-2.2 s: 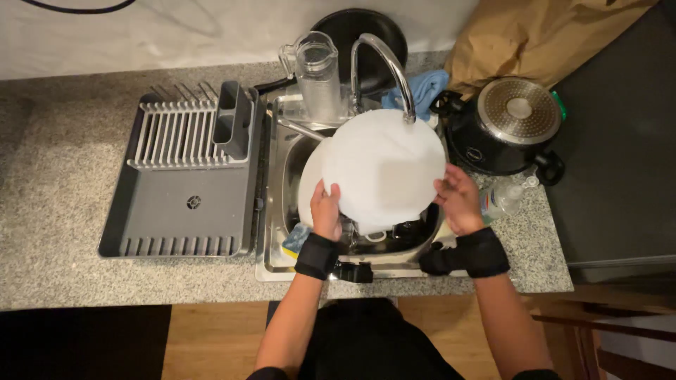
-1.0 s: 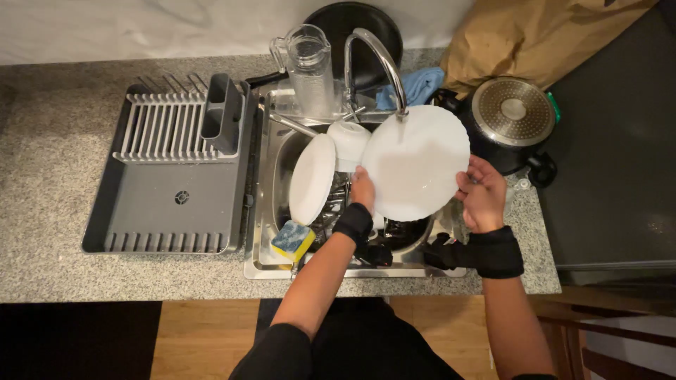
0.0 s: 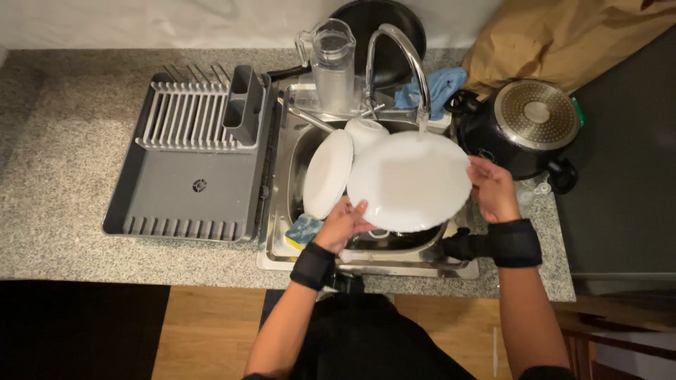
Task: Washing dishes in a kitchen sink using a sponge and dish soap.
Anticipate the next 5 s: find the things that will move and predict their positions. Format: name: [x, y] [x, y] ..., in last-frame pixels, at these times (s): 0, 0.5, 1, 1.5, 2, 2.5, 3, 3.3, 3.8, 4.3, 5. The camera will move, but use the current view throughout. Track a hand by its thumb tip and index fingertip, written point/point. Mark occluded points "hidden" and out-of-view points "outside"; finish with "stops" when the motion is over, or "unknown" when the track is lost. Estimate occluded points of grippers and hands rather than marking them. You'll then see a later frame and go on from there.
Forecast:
white dinner plate: [409, 182] [387, 172] [379, 156] [384, 172] [375, 171] [313, 133] [79, 80] [92, 75] [108, 78] stops
yellow and blue sponge: [303, 231] [303, 231] [303, 231] [303, 231] [303, 231] [303, 231] [303, 231] [303, 231] [303, 231] [319, 227] [346, 182]
left hand: [365, 202]/[366, 200] [350, 197]/[347, 188] [338, 184]/[335, 173] [327, 188]/[333, 173] [319, 206]/[320, 165] [268, 188]/[269, 157] [66, 120]/[51, 96] [69, 92]/[62, 81] [172, 138]/[168, 137] [325, 241]/[313, 214] [349, 194]/[342, 165]
right hand: [470, 165]/[464, 159] [446, 164]/[443, 154] [432, 158]/[430, 142] [439, 186]/[443, 167] [416, 175]/[408, 161] [360, 153]/[343, 140] [364, 195]/[361, 188] [370, 210]/[368, 203] [360, 200]/[359, 195] [346, 183]/[346, 162] [399, 184]/[391, 170]

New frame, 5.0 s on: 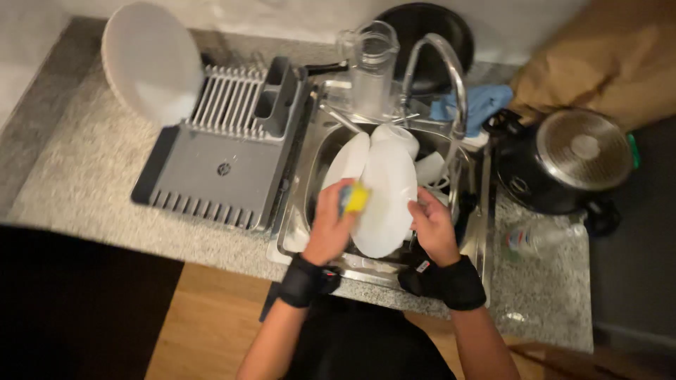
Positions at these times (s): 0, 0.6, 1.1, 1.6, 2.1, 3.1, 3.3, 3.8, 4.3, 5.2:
white dinner plate: [384, 198] [389, 198] [393, 207] [396, 214] [413, 195] [409, 203] [414, 202] [412, 189] [418, 184] [375, 197]
yellow and blue sponge: [354, 198] [383, 205] [382, 211] [399, 169] [375, 159] [403, 152] [417, 139] [450, 206] [451, 182] [353, 188]
left hand: [354, 212]/[350, 182] [385, 214]/[381, 186] [377, 214]/[380, 194] [398, 166]/[393, 166] [381, 173]/[364, 148] [401, 146]/[398, 140] [419, 149]/[397, 116] [445, 210]/[452, 194] [435, 192]/[442, 165] [329, 169]/[338, 170]
right hand: [409, 206]/[403, 190] [418, 211]/[414, 194] [415, 227]/[419, 217] [411, 239]/[417, 212] [439, 238]/[448, 210] [422, 241]/[431, 206] [428, 232]/[440, 201] [461, 215]/[452, 200] [469, 202]/[457, 209] [384, 214]/[385, 201]

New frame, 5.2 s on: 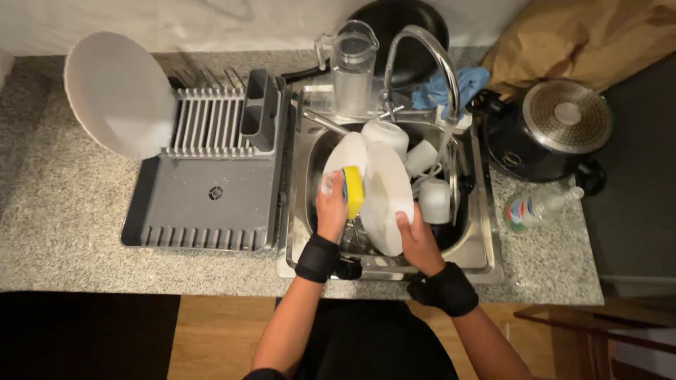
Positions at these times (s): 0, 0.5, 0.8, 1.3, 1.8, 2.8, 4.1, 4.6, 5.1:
white dinner plate: [387, 198] [406, 204] [406, 204] [406, 204] [406, 204] [406, 204] [435, 179] [417, 199] [430, 171]
yellow and blue sponge: [352, 191] [380, 192] [387, 195] [397, 213] [395, 222] [385, 188] [387, 183] [380, 138] [400, 141]
clear dish soap bottle: [539, 207] [539, 207] [542, 209] [457, 213] [439, 221] [547, 225] stops
left hand: [336, 177]/[343, 176] [368, 179]/[381, 176] [375, 182]/[389, 179] [382, 189]/[402, 195] [379, 196]/[404, 204] [384, 176]/[383, 168] [398, 190]/[391, 171] [392, 124]/[387, 133] [414, 148]/[404, 117]
right hand: [400, 214]/[397, 201] [459, 228]/[462, 223] [518, 218]/[564, 215] [454, 224]/[462, 193] [462, 229]/[440, 200] [459, 242]/[463, 236] [486, 208]/[477, 189] [465, 203]/[454, 202] [494, 187]/[479, 187]

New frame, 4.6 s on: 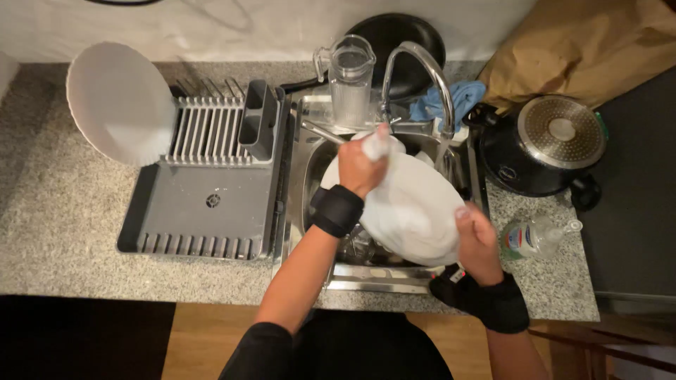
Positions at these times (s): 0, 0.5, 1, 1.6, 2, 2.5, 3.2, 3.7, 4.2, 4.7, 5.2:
white dinner plate: [412, 208] [425, 181] [437, 156] [448, 169] [428, 191] [435, 173] [418, 211] [390, 211] [387, 196] [400, 195] [391, 196]
yellow and blue sponge: [376, 147] [396, 151] [428, 224] [381, 194] [350, 145] [432, 227] [353, 204] [352, 202] [382, 189] [359, 161] [390, 148]
left hand: [388, 133]/[384, 141] [409, 158]/[400, 127] [438, 224]/[430, 208] [390, 199]/[372, 173] [357, 129]/[356, 126] [434, 231]/[439, 208] [374, 190]/[366, 188] [363, 206]/[356, 188] [383, 208]/[368, 173] [370, 171]/[358, 146] [405, 168]/[414, 141]
right hand: [460, 213]/[450, 212] [489, 198]/[474, 198] [503, 189]/[489, 193] [533, 199]/[510, 182] [506, 212]/[488, 226] [514, 203]/[495, 199] [488, 222]/[470, 220] [434, 247]/[423, 223] [418, 248]/[423, 212] [428, 253]/[432, 223] [421, 246]/[428, 212]

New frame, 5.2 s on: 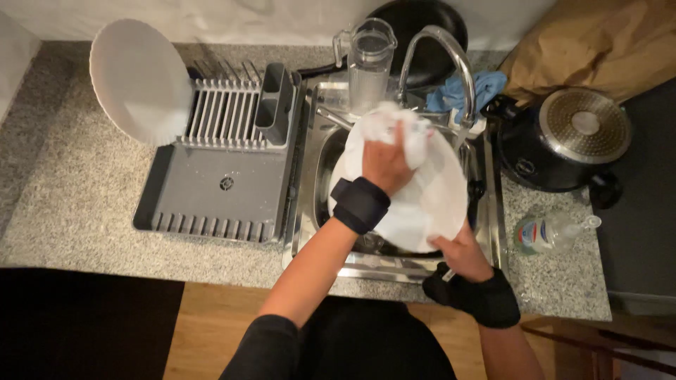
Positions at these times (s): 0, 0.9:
white dinner plate: [406, 184] [426, 171]
yellow and blue sponge: [407, 134] [381, 134]
left hand: [421, 155]/[432, 127] [384, 127]/[384, 126]
right hand: [433, 236]/[442, 201] [444, 233]/[459, 188]

